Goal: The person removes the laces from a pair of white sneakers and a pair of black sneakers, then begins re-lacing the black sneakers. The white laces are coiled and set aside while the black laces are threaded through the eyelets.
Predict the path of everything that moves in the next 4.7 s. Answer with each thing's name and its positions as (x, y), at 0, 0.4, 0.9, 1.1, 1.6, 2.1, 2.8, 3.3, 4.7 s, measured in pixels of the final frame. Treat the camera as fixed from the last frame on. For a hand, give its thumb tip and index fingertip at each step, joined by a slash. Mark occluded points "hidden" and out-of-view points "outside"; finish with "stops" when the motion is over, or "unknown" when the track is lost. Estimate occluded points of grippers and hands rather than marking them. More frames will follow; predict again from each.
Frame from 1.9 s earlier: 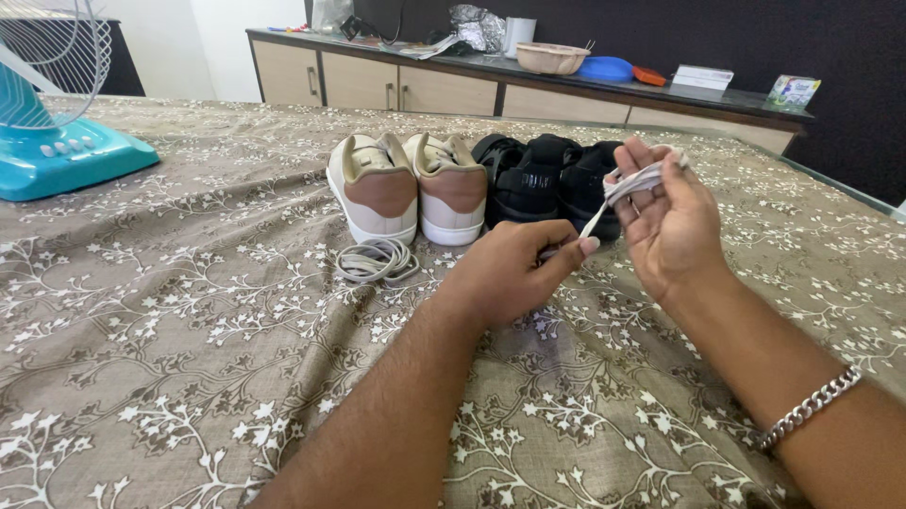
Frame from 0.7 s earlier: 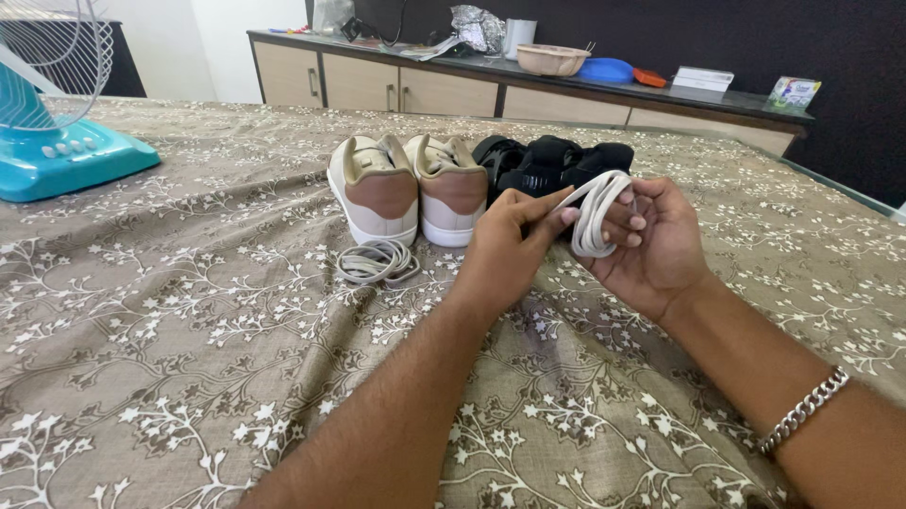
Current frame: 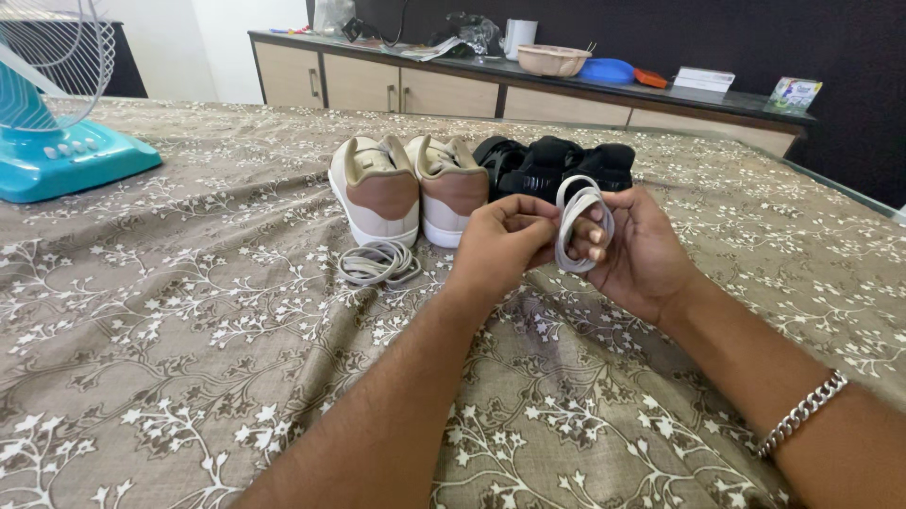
white shoelace: (580, 223) (584, 223) (578, 222) (568, 223) (548, 229) (526, 250) (480, 261) stops
black sneaker: (527, 170) (527, 170) (527, 170) (527, 170) (527, 170) (527, 170) (527, 170) (527, 170) (539, 96)
white sneaker with brown heel: (450, 189) (450, 189) (450, 189) (450, 189) (450, 189) (450, 189) (456, 171) (462, 167) (468, 185)
left hand: (555, 222)/(557, 213) (560, 227)/(558, 213) (561, 231)/(550, 208) (548, 219)/(533, 194) (553, 219)/(539, 206) (504, 244)/(503, 232) (475, 202)/(463, 147) (478, 204)/(478, 168) (491, 220)/(469, 139)
right hand: (608, 191)/(606, 221) (607, 191)/(604, 224) (599, 194)/(597, 227) (590, 197)/(577, 225) (569, 216)/(543, 231) (541, 249)/(546, 229) (523, 297)/(513, 259) (529, 296)/(520, 260) (542, 146)/(580, 88)

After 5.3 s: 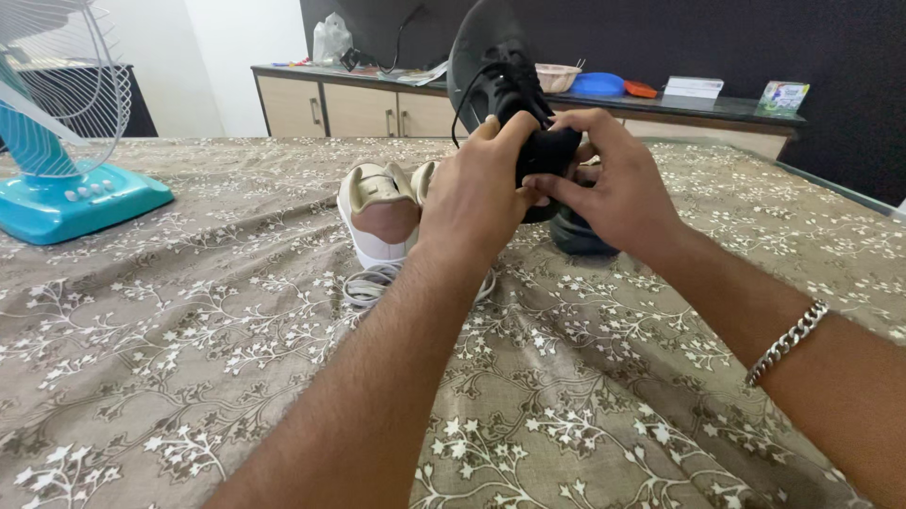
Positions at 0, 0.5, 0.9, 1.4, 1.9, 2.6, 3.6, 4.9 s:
black sneaker: (507, 99) (496, 93) (470, 92) (439, 89) (445, 116) (473, 167) (490, 179) (484, 182)
black sneaker: (578, 233) (579, 205) (573, 201) (520, 211) (540, 197) stops
black shoelace: (503, 76) (503, 76) (503, 76) (503, 76) (503, 76) (503, 76) (503, 76) (501, 167)
left hand: (537, 196)/(527, 136) (521, 170)/(496, 121) (501, 174)/(469, 126) (485, 168)/(448, 116) (497, 230)/(470, 181) (506, 312)/(500, 268) (519, 234)/(462, 177) (508, 226)/(466, 177)
right hand: (538, 177)/(552, 128) (574, 224)/(598, 154) (576, 209)/(608, 161) (515, 212)/(547, 165) (535, 178)/(562, 152) (515, 203)/(523, 184) (558, 214)/(545, 224) (558, 208)/(552, 203)

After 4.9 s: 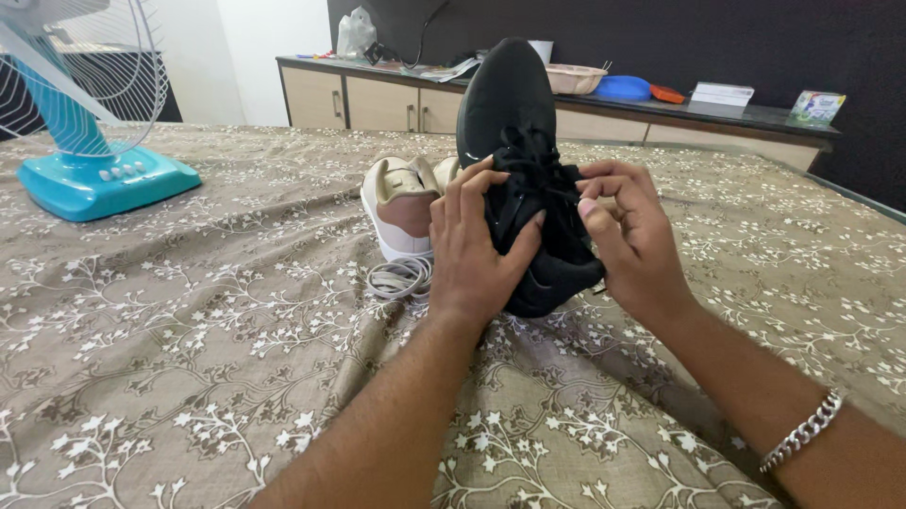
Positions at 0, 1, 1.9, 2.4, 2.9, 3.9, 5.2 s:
black shoelace: (541, 163) (598, 195) (606, 299) (558, 203) (645, 172) (543, 190) (547, 174)
left hand: (537, 223)/(498, 173) (536, 224)/(500, 173) (534, 225)/(514, 178) (534, 227)/(514, 179) (537, 228)/(517, 182) (406, 151)/(426, 183) (542, 229)/(480, 158)
right hand: (589, 207)/(582, 203) (715, 115)/(702, 129) (613, 182)/(622, 160) (560, 218)/(568, 209) (872, 63)/(844, 120) (598, 215)/(602, 222) (563, 207)/(568, 244)

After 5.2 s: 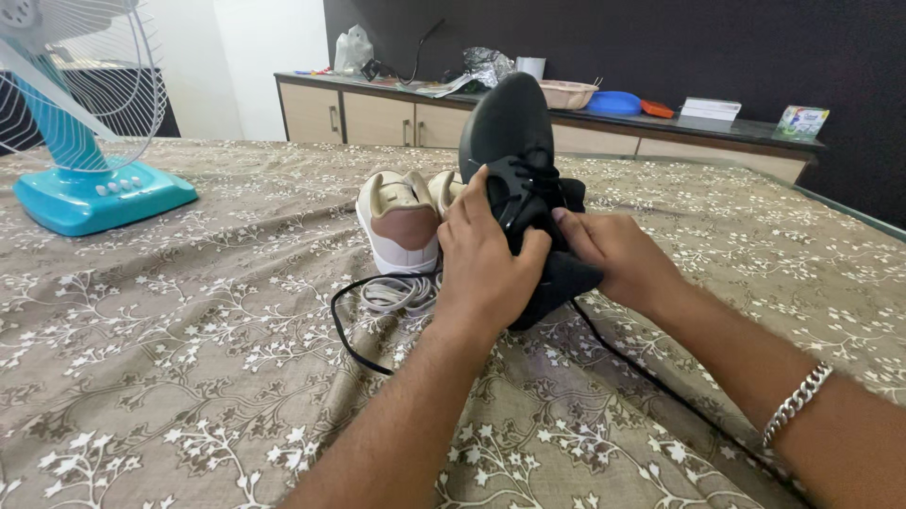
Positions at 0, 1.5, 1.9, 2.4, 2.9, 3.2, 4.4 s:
black sneaker: (524, 191) (527, 174) stops
black shoelace: (541, 181) (544, 183) (558, 181) (560, 183) (548, 186) (560, 182) (549, 186)
left hand: (536, 234)/(475, 166) (531, 228)/(507, 180) (531, 231)/(497, 181) (531, 229)/(494, 183) (527, 231)/(494, 187) (529, 231)/(494, 189) (529, 232)/(487, 189)
right hand: (557, 213)/(563, 250) (553, 195)/(559, 183) (573, 190)/(580, 175) (582, 174)/(574, 174) (551, 199)/(554, 184) (581, 180)/(576, 183) (544, 202)/(558, 175)

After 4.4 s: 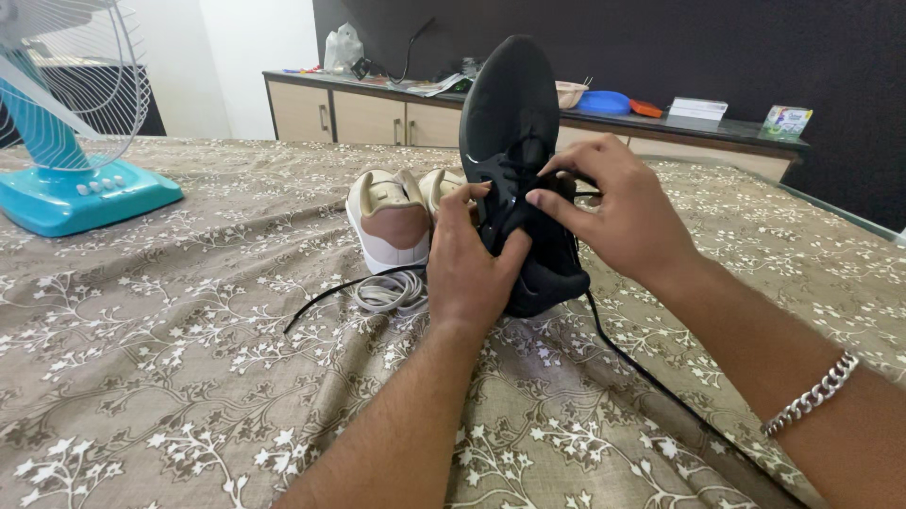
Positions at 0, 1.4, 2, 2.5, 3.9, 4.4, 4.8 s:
right hand: (534, 200)/(547, 172) (540, 202)/(537, 182) (584, 168)/(573, 176) (546, 204)/(546, 180) (567, 187)/(566, 185) (552, 199)/(555, 178) (566, 185)/(570, 187)

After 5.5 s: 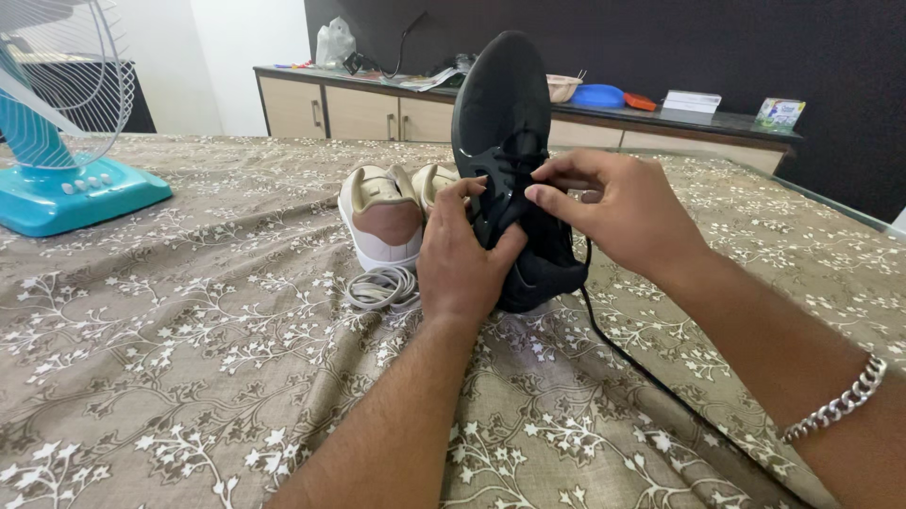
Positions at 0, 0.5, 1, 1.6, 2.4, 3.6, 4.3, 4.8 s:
left hand: (517, 227)/(473, 186) (517, 228)/(473, 188) (517, 227)/(472, 186) (518, 228)/(473, 186) (516, 228)/(470, 187) (514, 225)/(476, 187) (516, 209)/(492, 197) (500, 203)/(491, 191)
right hand: (543, 192)/(543, 179) (561, 192)/(560, 189) (562, 182)/(562, 169) (561, 185)/(564, 185) (535, 195)/(534, 178) (546, 190)/(545, 177) (554, 187)/(554, 180) (553, 188)/(554, 182)

